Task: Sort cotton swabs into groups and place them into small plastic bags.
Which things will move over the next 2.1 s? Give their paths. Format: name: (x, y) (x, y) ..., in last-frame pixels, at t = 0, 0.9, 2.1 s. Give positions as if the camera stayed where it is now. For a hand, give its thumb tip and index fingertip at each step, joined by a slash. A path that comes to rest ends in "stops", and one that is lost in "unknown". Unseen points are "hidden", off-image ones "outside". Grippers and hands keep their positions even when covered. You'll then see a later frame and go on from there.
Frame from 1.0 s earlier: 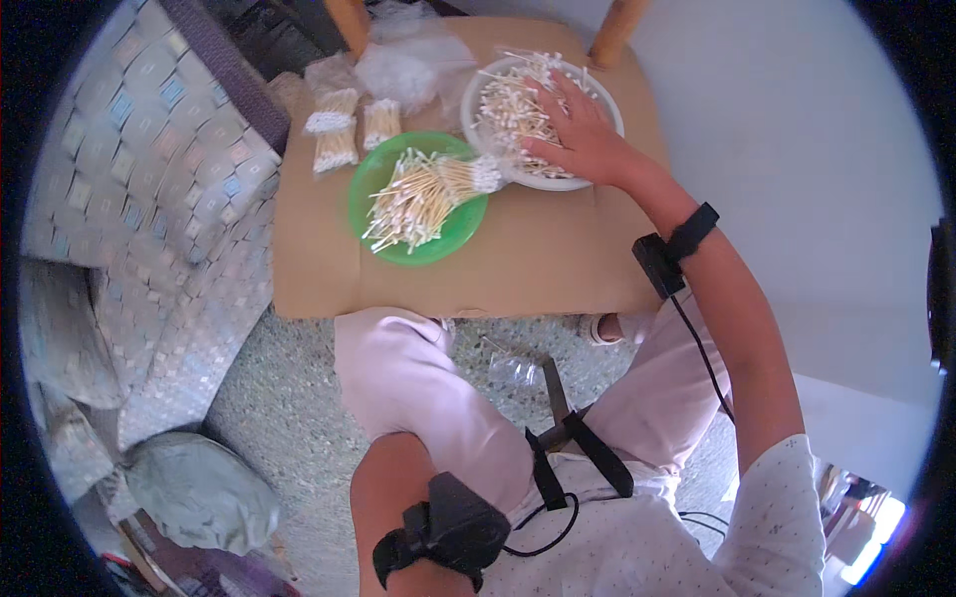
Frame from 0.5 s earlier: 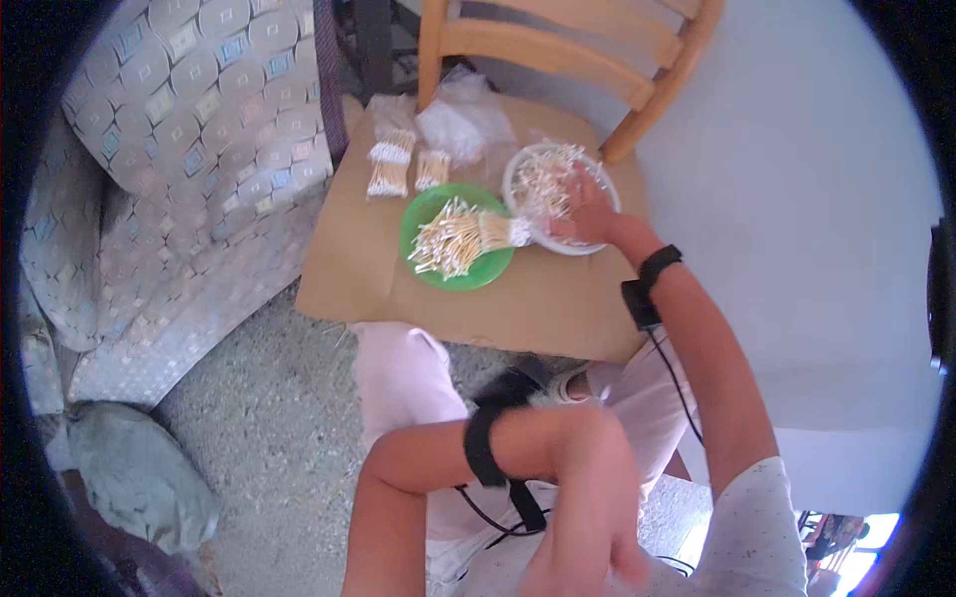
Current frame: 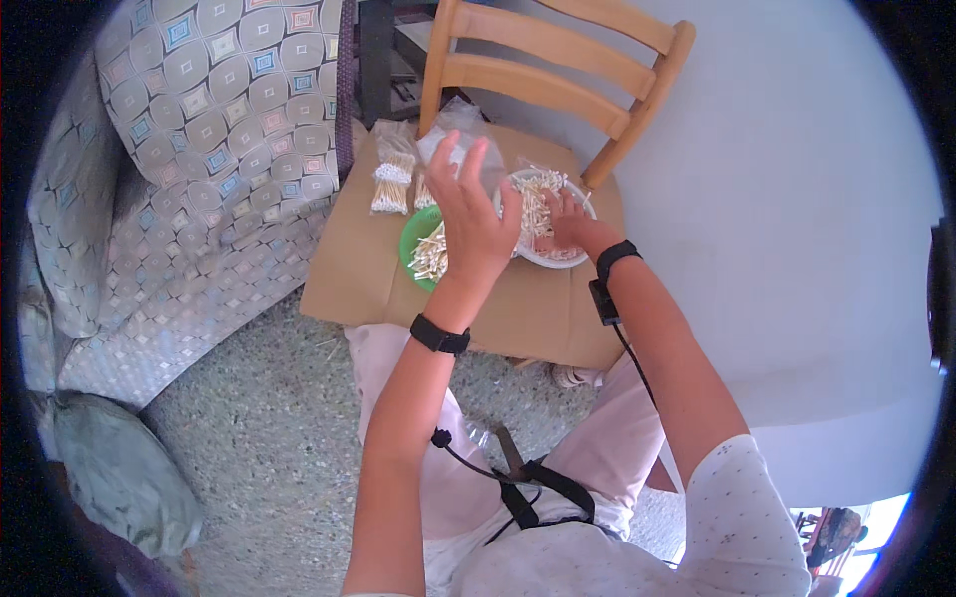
bunch of loose cotton swabs: (538, 209) (557, 227) (548, 233)
left hand: (504, 186)/(474, 142) (550, 236)/(565, 213) (532, 233)/(533, 230)
right hand: (527, 251)/(542, 192) (545, 263)/(559, 212) (553, 239)/(558, 219)

